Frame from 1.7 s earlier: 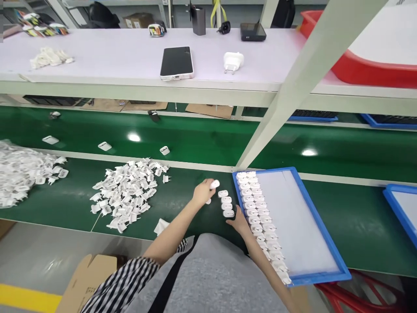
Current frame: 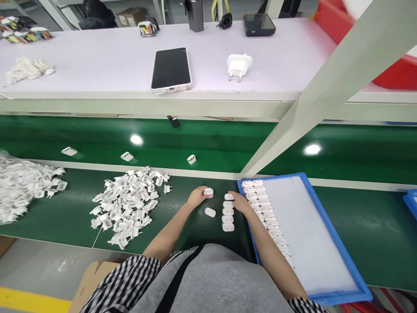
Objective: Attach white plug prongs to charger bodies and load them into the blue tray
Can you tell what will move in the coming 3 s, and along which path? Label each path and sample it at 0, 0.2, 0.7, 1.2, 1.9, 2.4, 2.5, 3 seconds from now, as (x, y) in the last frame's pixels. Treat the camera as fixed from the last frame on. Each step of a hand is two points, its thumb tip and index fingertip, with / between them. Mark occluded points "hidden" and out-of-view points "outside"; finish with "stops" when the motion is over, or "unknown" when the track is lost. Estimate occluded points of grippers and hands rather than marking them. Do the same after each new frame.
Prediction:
white assembled charger: (208, 191) (221, 185) (228, 194) stops
white assembled charger: (210, 212) (210, 212) (210, 212) (229, 187) stops
open white charger body: (192, 159) (192, 159) (192, 159) (192, 159) (198, 181) (194, 216) (194, 216) (198, 217)
white plug prong piece: (167, 189) (167, 189) (167, 189) (167, 189) (167, 189) (167, 190) (171, 188) (197, 218)
left hand: (208, 195)/(209, 189) (219, 191)/(221, 185) (204, 217)/(211, 206) (223, 189)/(228, 184) (208, 188)/(210, 181) (164, 190)/(162, 186) (168, 191)/(168, 188) (199, 225)/(195, 216)
right hand: (237, 201)/(228, 191) (235, 199)/(229, 190) (237, 195)/(228, 185) (240, 194)/(234, 181) (223, 199)/(221, 191) (204, 210)/(202, 202) (198, 209)/(198, 200) (200, 219)/(192, 214)

